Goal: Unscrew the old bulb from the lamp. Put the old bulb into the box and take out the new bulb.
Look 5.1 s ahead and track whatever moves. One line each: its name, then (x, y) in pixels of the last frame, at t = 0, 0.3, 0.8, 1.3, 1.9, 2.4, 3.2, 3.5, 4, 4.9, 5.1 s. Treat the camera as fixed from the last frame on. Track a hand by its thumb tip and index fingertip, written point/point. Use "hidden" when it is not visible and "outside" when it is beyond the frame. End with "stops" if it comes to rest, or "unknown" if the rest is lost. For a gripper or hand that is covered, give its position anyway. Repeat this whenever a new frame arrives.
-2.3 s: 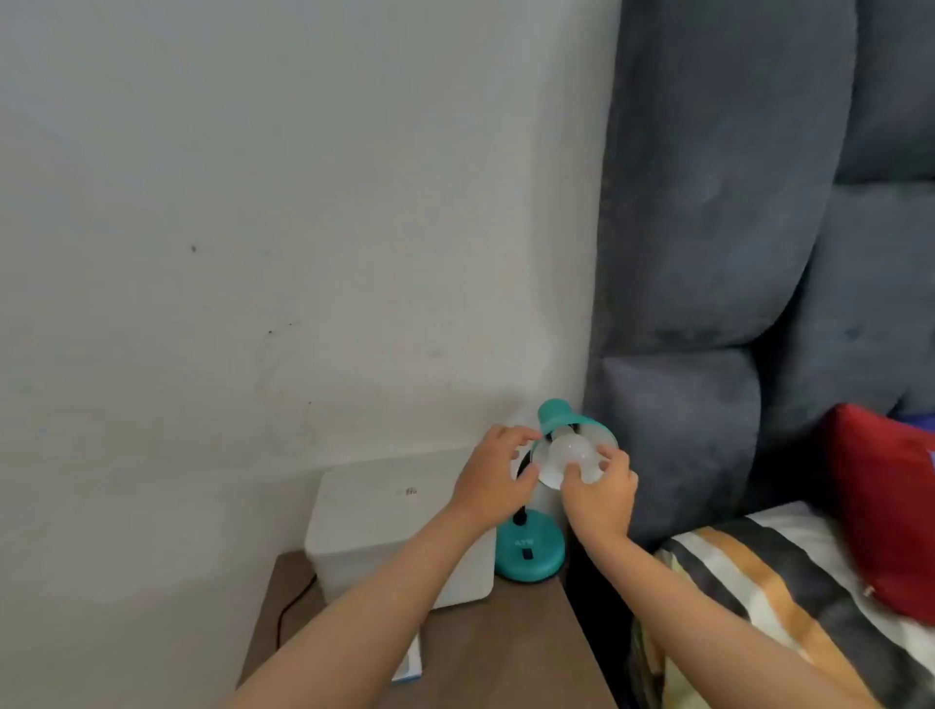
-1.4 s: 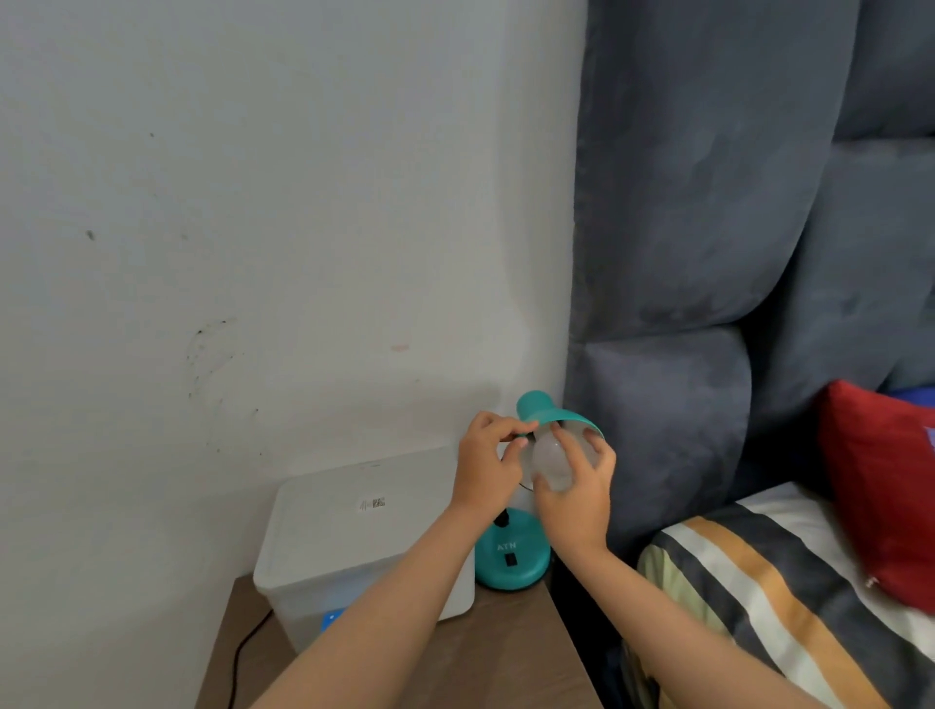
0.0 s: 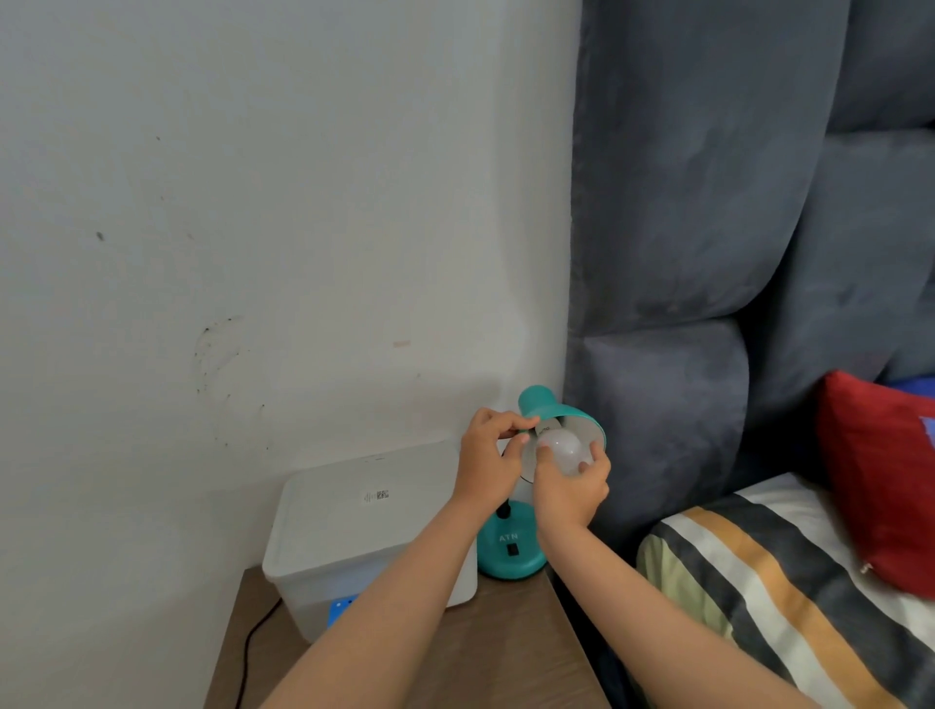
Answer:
white light bulb: (560, 449) (557, 449) (560, 448) (562, 451) (560, 450) (566, 451) (571, 484) (503, 596) (413, 682) hidden hidden
blue and white bulb carton: (342, 614) (342, 614) (342, 614) (342, 614) (342, 614) (342, 614) (342, 614) (342, 614) (371, 640) (368, 645) (369, 658)
left hand: (525, 433)/(538, 418) (524, 434)/(539, 418) (525, 435)/(538, 419) (525, 436)/(538, 420) (523, 435)/(538, 421) (523, 436)/(538, 420) (513, 462)/(516, 434) (430, 595)/(430, 567) (348, 651)/(325, 624) (349, 656)/(335, 639) (349, 672)/(327, 634)
right hand: (543, 443)/(591, 439) (536, 459)/(575, 430) (548, 439)/(593, 437) (545, 432)/(583, 448) (544, 442)/(582, 449) (550, 442)/(568, 435) (562, 477)/(594, 467) (496, 586)/(522, 578) (409, 659)/(434, 665) (380, 648)/(383, 624) (390, 656)/(377, 609)

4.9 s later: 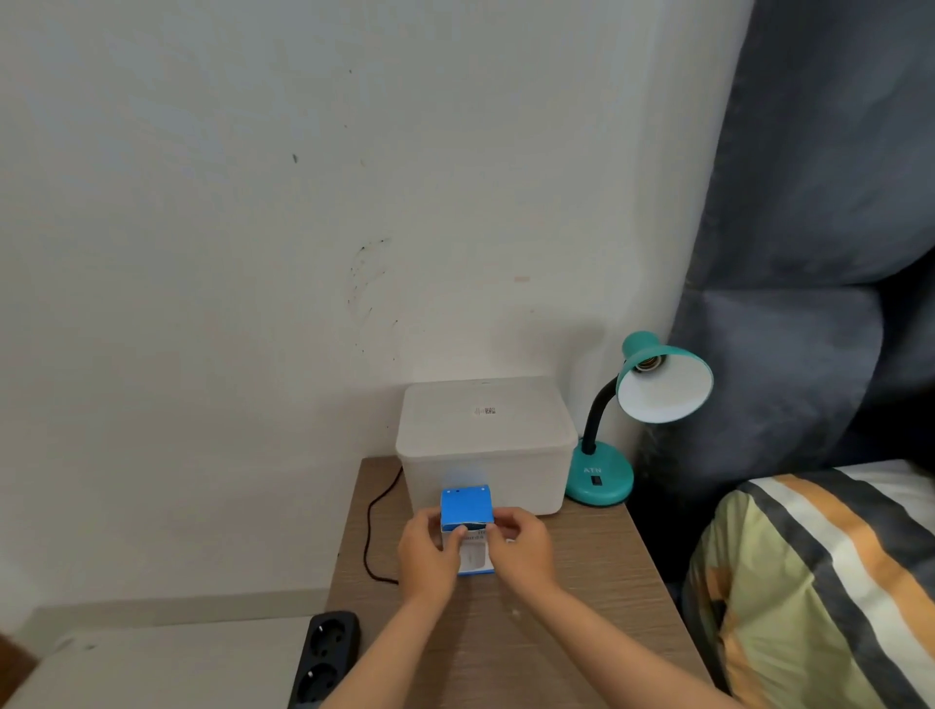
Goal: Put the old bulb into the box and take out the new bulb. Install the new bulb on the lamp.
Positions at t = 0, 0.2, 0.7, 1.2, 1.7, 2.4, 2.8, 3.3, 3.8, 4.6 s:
white light bulb: hidden hidden (466, 533) (460, 523) (494, 488) (505, 515) (519, 519) (537, 525) (557, 531) (691, 396)
left hand: (463, 527)/(451, 512) (462, 538)/(445, 507) (468, 553)/(445, 490) (461, 554)/(439, 491) (461, 550)/(438, 493) (459, 549)/(442, 508) (458, 549)/(445, 506) (461, 549)/(453, 513) (473, 516)/(450, 481) (640, 370)/(654, 338)
right hand: (488, 526)/(489, 510) (497, 533)/(488, 496) (491, 523)/(491, 483) (449, 535)/(464, 500) (490, 472)/(499, 461) (470, 516)/(475, 514) (466, 525)/(474, 510) (468, 528)/(475, 520) (564, 508)/(567, 496) (659, 411)/(696, 381)

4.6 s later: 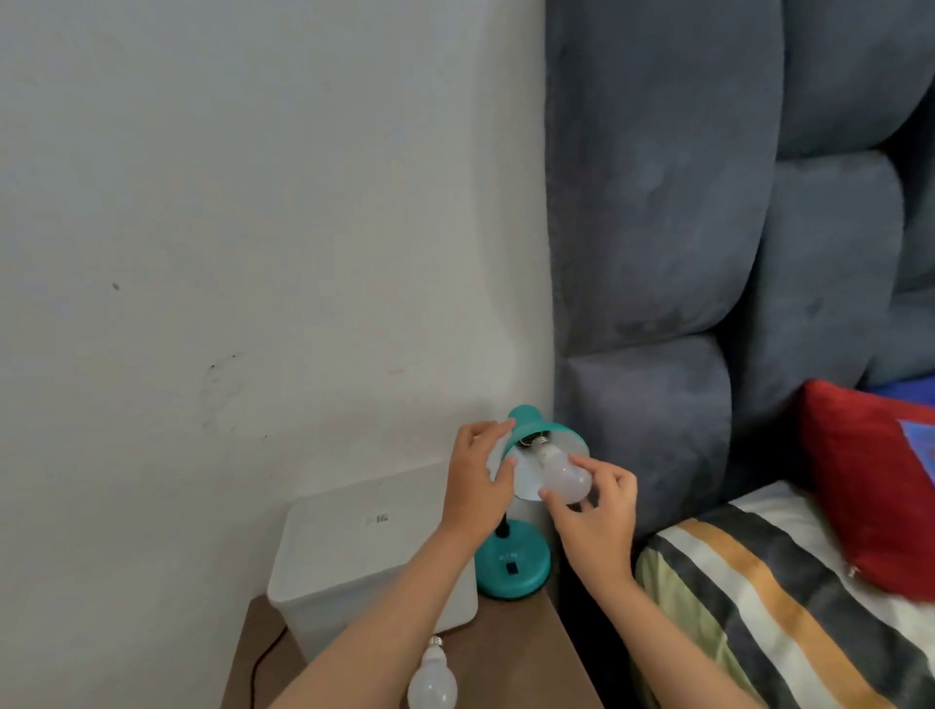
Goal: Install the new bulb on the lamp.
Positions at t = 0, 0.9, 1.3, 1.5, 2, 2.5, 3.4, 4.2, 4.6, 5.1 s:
white light bulb: (562, 475) (548, 465) (556, 465) (556, 461) (548, 462) (548, 460) (554, 460) (548, 464) stops
left hand: (512, 455)/(518, 421) (516, 449)/(530, 427) stops
right hand: (539, 494)/(566, 457) (530, 477)/(557, 448) (542, 467)/(577, 456) (545, 458)/(571, 456) (531, 462)/(569, 444) (528, 462)/(559, 442) (535, 464)/(568, 443) (541, 460)/(567, 461) (537, 463)/(568, 461) (533, 469)/(569, 463)

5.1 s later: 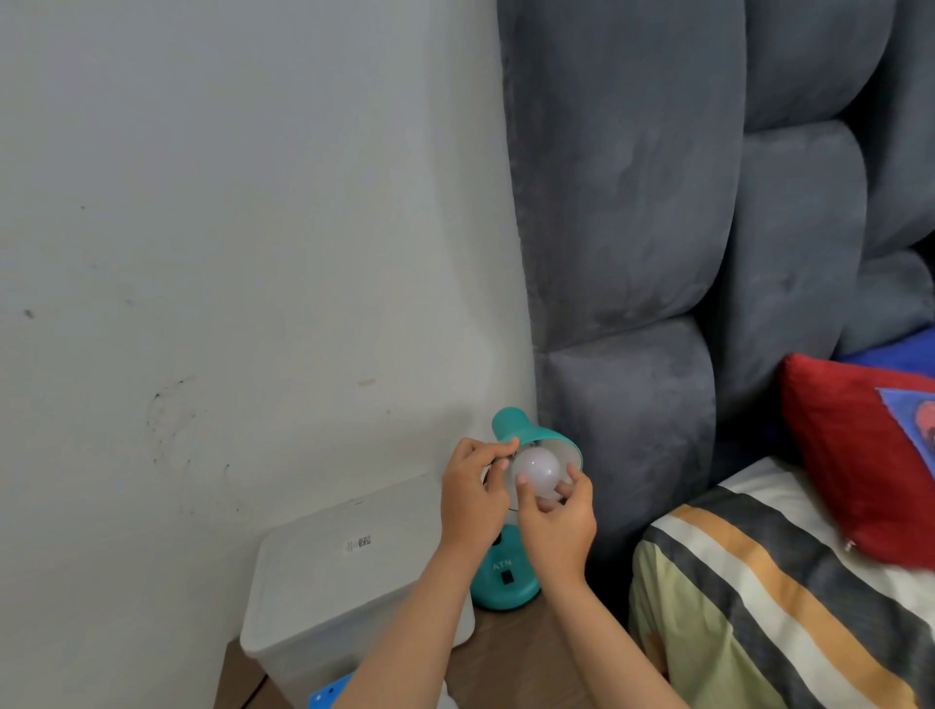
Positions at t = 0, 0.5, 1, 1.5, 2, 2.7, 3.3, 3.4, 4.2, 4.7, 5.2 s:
right hand: (522, 475)/(559, 464) (521, 477)/(555, 460) (522, 472)/(557, 460) (533, 457)/(551, 464) (526, 468)/(557, 449) (526, 475)/(557, 453) (538, 465)/(548, 470) (533, 465)/(556, 461) (519, 475)/(557, 453) (516, 481)/(546, 445) (515, 483)/(538, 450)

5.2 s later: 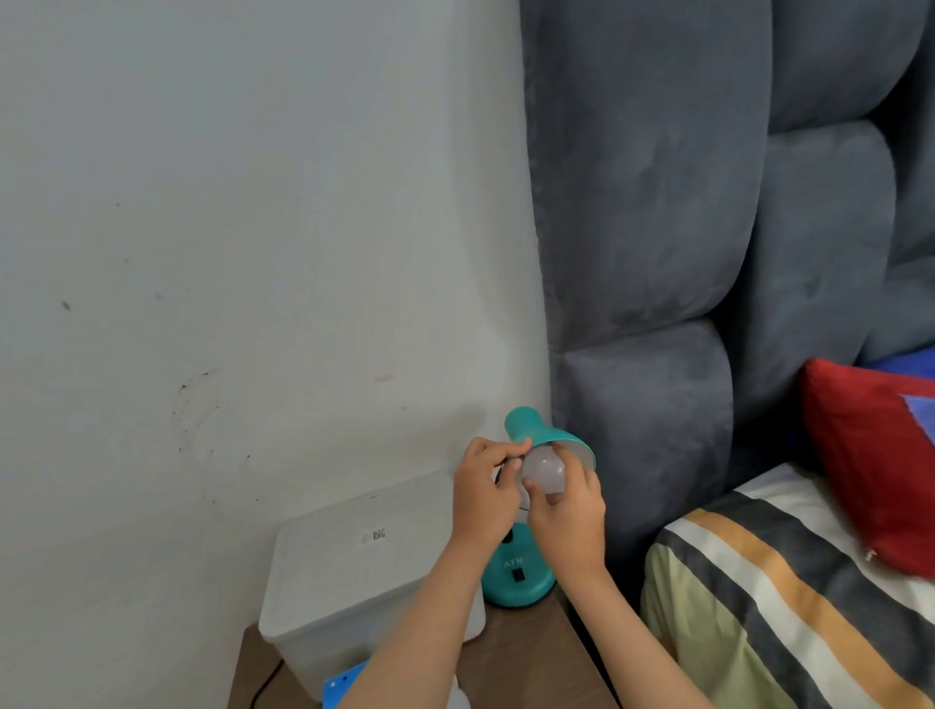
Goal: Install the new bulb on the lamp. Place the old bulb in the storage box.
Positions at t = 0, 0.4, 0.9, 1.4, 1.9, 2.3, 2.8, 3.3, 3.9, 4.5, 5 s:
white light bulb: (459, 696) (459, 696) (459, 696) (459, 696) (459, 696) (459, 696) (459, 696) (459, 696) (438, 689) (457, 630) (397, 521)
white storage box lid: (370, 544) (370, 544) (370, 544) (371, 543) (373, 537) (365, 510) outside outside outside stops
left hand: (516, 457)/(531, 438) (514, 459)/(529, 436) (400, 533)/(377, 500) (341, 607)/(273, 572) (334, 591)/(284, 571) (319, 595)/(262, 558) outside outside (344, 654)/(280, 629) (331, 602)/(261, 608) (332, 599)/(282, 611)
right hand: (529, 481)/(552, 449) (531, 477)/(553, 446) (465, 540)/(471, 515) (381, 584)/(441, 515) (382, 578)/(433, 521) (382, 572)/(436, 495) outside outside outside/(424, 664) (440, 675)/(448, 626) (387, 529)/(399, 496)

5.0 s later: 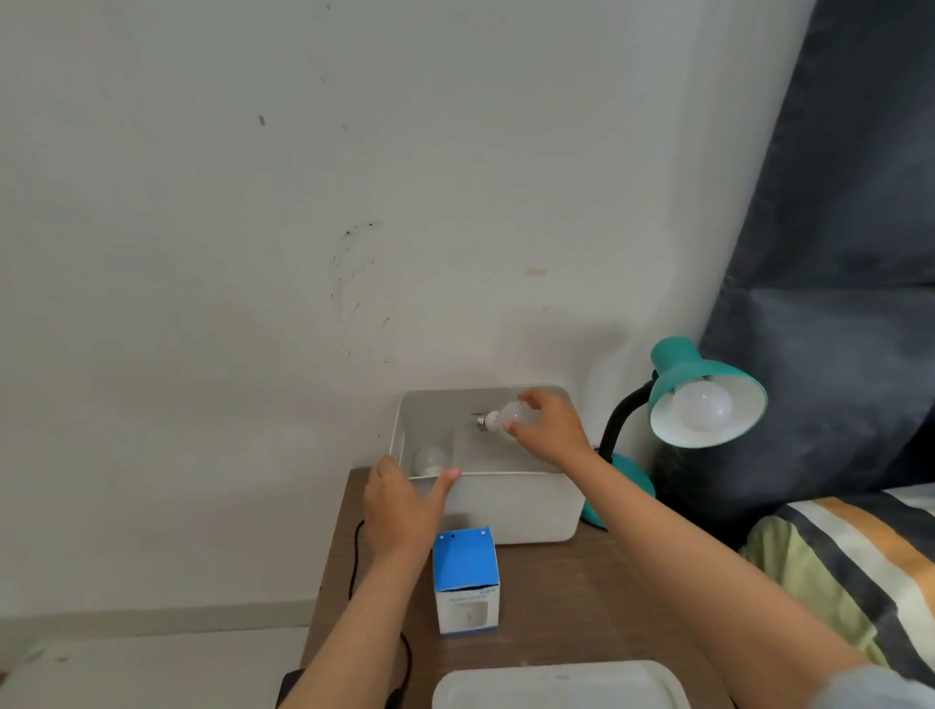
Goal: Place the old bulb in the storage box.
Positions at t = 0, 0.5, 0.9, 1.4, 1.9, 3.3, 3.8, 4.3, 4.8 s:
white storage box lid: (561, 690) (561, 690) (561, 690) outside (563, 667) (487, 426) (489, 430) (489, 432) (489, 441)
left hand: (454, 467)/(404, 464) (456, 467)/(400, 463) (473, 526)/(413, 497) outside outside/(452, 664) (442, 441)/(414, 426) (444, 445)/(412, 414) (449, 436)/(415, 403) (420, 521)/(396, 483)
right hand: (507, 421)/(520, 395) (515, 419)/(526, 387) (546, 530)/(556, 487) outside outside/(681, 673) (532, 438)/(551, 415) (523, 436)/(543, 401) (511, 426)/(537, 395) (478, 524)/(473, 507)

